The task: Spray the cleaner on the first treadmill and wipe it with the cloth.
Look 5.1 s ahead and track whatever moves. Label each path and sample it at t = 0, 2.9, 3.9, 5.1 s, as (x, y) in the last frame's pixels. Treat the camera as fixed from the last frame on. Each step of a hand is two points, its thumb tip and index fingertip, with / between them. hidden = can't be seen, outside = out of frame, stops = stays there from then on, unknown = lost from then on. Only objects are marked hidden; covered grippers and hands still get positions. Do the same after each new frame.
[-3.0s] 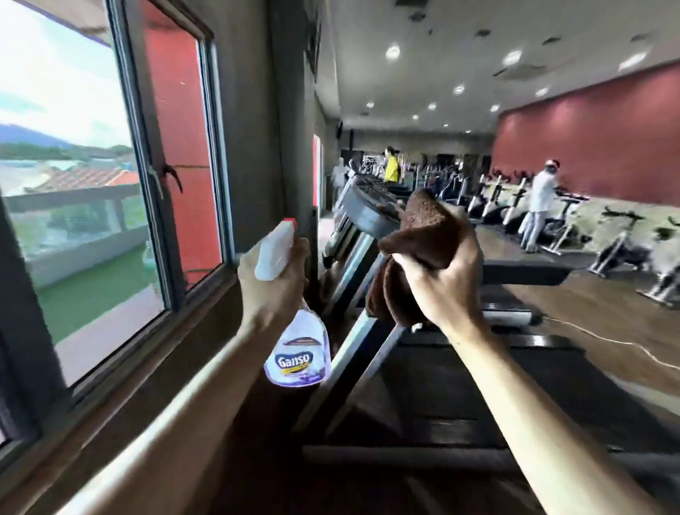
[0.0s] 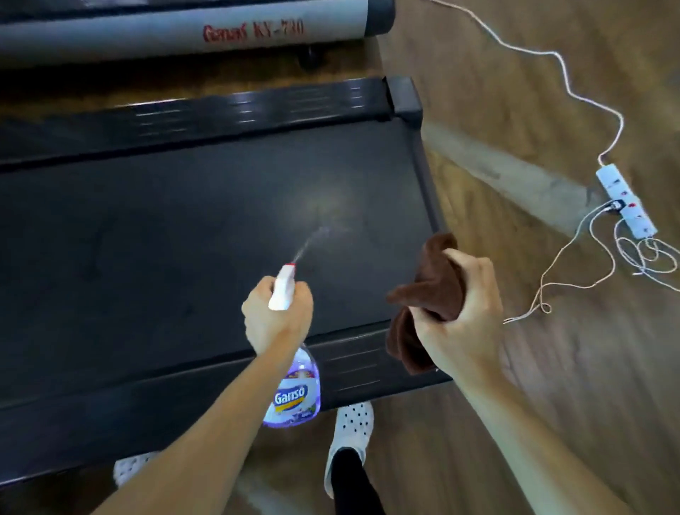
purple Ganso spray bottle: (291, 382) outside stops
brown cloth: (427, 297) outside (77, 333) (83, 333)
left hand: (290, 282)/(288, 295) outside (6, 377)/outside (6, 386)/outside
right hand: (411, 298)/(437, 259) outside (39, 333)/(94, 301) (36, 340)/(86, 302)

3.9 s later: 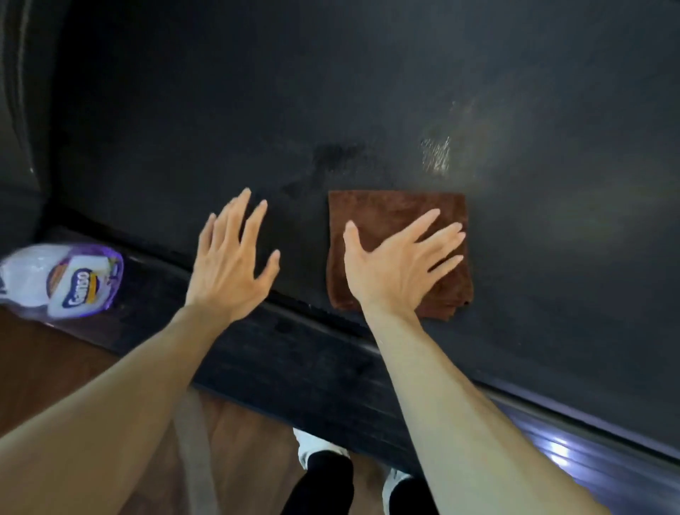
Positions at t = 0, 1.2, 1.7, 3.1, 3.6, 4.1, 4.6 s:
brown cloth: (399, 253) (397, 252) (379, 241) (374, 211) (382, 222) (414, 210) (419, 216)
left hand: (275, 254)/(258, 205) (265, 264)/(260, 215) (262, 255)/(258, 207) (239, 235)/(231, 189) stops
right hand: (352, 221)/(443, 214) (331, 223)/(421, 206) (322, 247)/(351, 181) (317, 215)/(332, 164) (326, 226)/(343, 169) (358, 197)/(387, 153) (363, 203)/(399, 158)

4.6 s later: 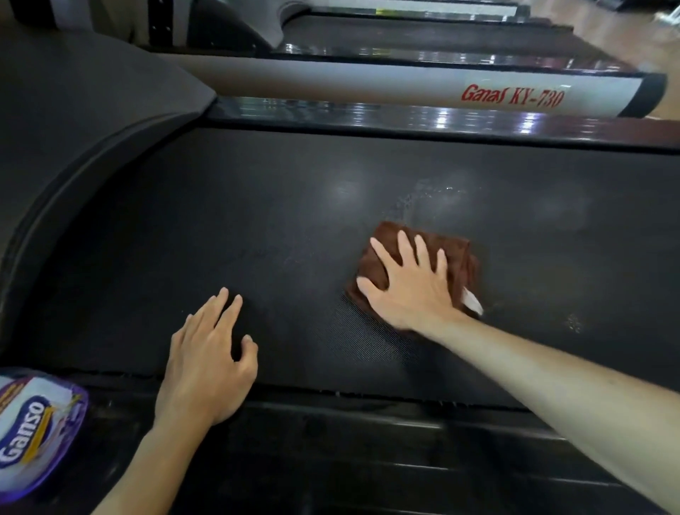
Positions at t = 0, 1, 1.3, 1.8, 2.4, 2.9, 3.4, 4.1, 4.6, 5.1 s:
brown cloth: (412, 274) (469, 304) (405, 306) (401, 288) (342, 307) (323, 283) (336, 270) (341, 309) (286, 293) (238, 272)
left hand: (247, 333)/(232, 290) (309, 323)/(293, 281) (312, 330)/(295, 287) (310, 330)/(295, 287) (253, 350)/(239, 305) (243, 344)/(231, 302) (234, 349)/(229, 302) (312, 310)/(299, 262) (330, 308)/(301, 262) (290, 273)/(257, 240)
right hand: (359, 275)/(375, 237) (417, 315)/(425, 266) (354, 329)/(353, 275) (348, 306)/(352, 258) (289, 340)/(285, 284) (270, 309)/(273, 261) (277, 292)/(286, 247) (369, 240)/(349, 233) (350, 284)/(333, 272) (325, 309)/(310, 283)

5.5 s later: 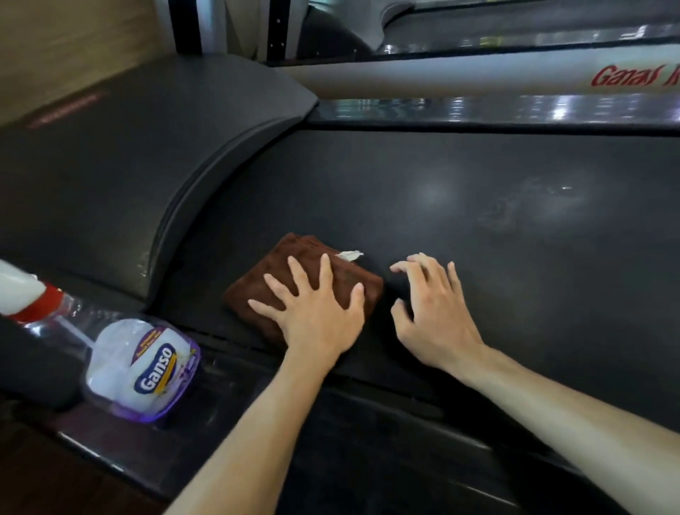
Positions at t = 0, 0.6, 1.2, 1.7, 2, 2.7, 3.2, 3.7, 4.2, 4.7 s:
brown cloth: (303, 291) (280, 271) (273, 275) (268, 280) (304, 234) (289, 246) (348, 245) (355, 285) (415, 275) (449, 289)
left hand: (357, 284)/(321, 253) (327, 264)/(292, 238) (322, 265)/(279, 244) (319, 271)/(265, 254) (347, 234)/(304, 213) (333, 243)/(287, 227) (380, 248)/(365, 219) (337, 278)/(330, 244) (401, 265)/(393, 229) (351, 260)/(337, 229)
right hand: (398, 303)/(395, 270) (386, 306)/(396, 277) (385, 304)/(391, 274) (383, 304)/(390, 271) (382, 304)/(399, 268) (390, 296)/(415, 245) (409, 291)/(422, 245) (373, 266)/(378, 227) (440, 263)/(436, 232) (398, 269)/(452, 233)

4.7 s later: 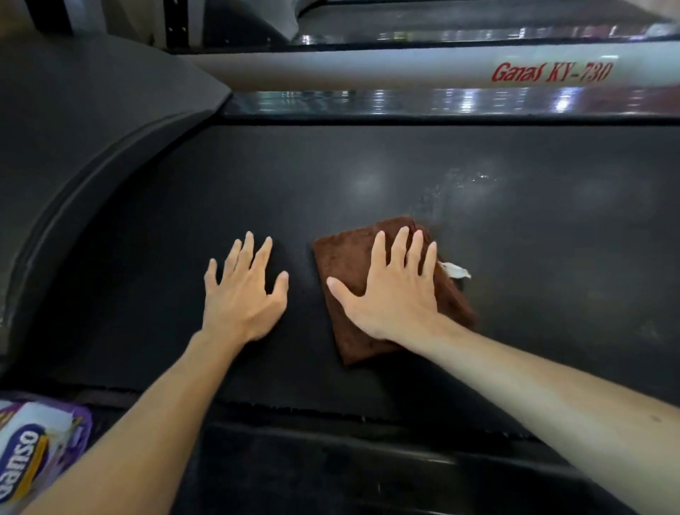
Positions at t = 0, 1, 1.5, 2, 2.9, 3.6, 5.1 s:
brown cloth: (388, 289) (369, 251) (356, 234) (356, 217) (412, 181) (384, 223) (383, 226)
right hand: (333, 274)/(385, 229) (321, 246)/(337, 208) (309, 234)/(327, 194) (312, 217)/(329, 182) (368, 168)/(400, 150) (338, 221)/(351, 186) (338, 221)/(353, 186)

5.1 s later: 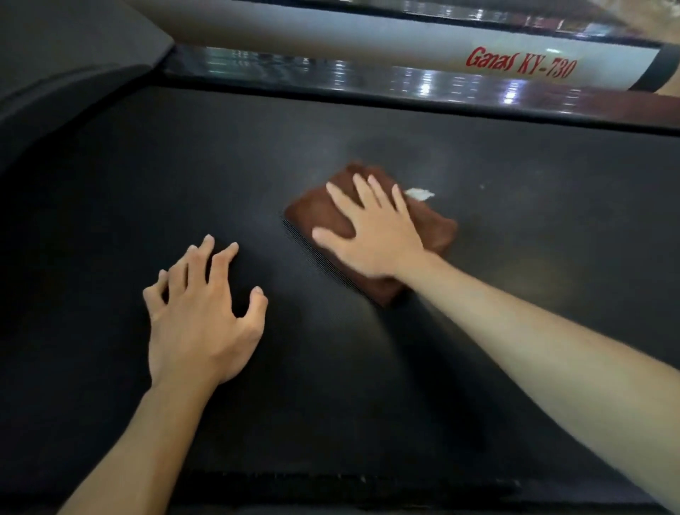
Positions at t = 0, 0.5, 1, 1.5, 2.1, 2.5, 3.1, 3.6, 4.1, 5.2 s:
brown cloth: (370, 230) (329, 194) (348, 179) (297, 221) (249, 236) (243, 236) (240, 166) (272, 167) (125, 159) (193, 248)
left hand: (258, 288)/(229, 243) (260, 287)/(230, 240) (260, 286)/(231, 239) (257, 284)/(214, 234) (247, 274)/(222, 227) (273, 235)/(275, 201) (271, 167)/(263, 141) (303, 173)/(299, 147) (165, 160)/(146, 139) (240, 249)/(218, 211)
right hand: (319, 225)/(334, 181) (280, 190)/(296, 157) (294, 165)/(324, 142) (350, 216)/(362, 192) (290, 233)/(296, 198) (341, 220)/(346, 187) (339, 217)/(346, 184) (334, 217)/(347, 182) (326, 219)/(345, 180) (320, 221)/(346, 181)

